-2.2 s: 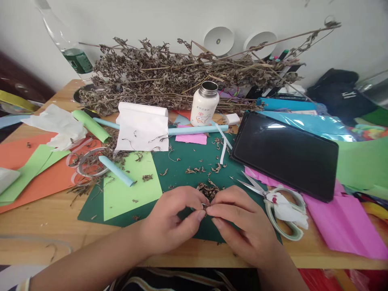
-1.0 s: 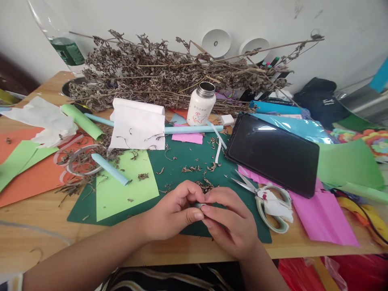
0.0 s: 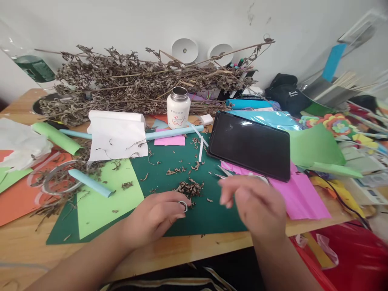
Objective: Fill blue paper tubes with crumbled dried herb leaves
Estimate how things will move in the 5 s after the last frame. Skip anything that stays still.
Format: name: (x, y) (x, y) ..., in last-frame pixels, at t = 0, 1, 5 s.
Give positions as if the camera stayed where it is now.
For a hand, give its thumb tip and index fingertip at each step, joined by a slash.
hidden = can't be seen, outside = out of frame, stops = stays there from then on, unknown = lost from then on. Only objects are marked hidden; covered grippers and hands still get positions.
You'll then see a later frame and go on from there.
thin translucent white stick: (199, 134) (200, 122) (213, 202)
left hand: (177, 214)/(187, 215) (189, 214)/(190, 204) (189, 214)/(189, 219)
right hand: (236, 188)/(218, 183) (201, 123)/(200, 127) (277, 182)/(240, 218)

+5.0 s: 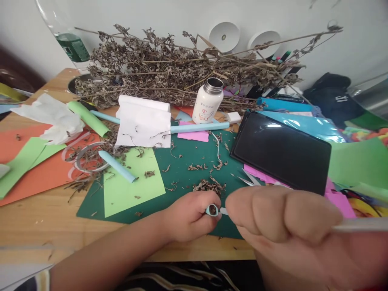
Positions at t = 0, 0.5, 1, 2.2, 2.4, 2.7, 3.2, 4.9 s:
short light blue paper tube: (212, 210) (190, 189) (172, 172) (168, 168) (192, 188) (209, 213) (206, 208) hidden
thin translucent white stick: (315, 222) (284, 200) (336, 157) (251, 147) (302, 145) (297, 205) (226, 235) (340, 236)

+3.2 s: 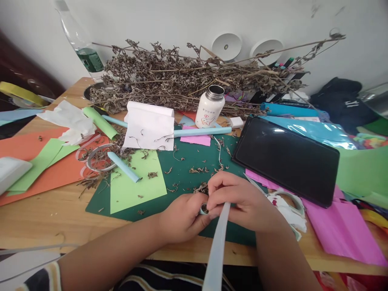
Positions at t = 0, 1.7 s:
thin translucent white stick: (220, 234) (314, 233)
right hand: (210, 209)/(211, 215) (269, 248)/(246, 242)

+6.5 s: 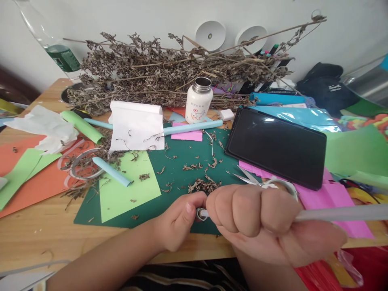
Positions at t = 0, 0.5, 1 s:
thin translucent white stick: hidden (300, 227) (316, 217)
left hand: (193, 204)/(207, 222) (196, 211)/(206, 225) (207, 213)/(205, 226)

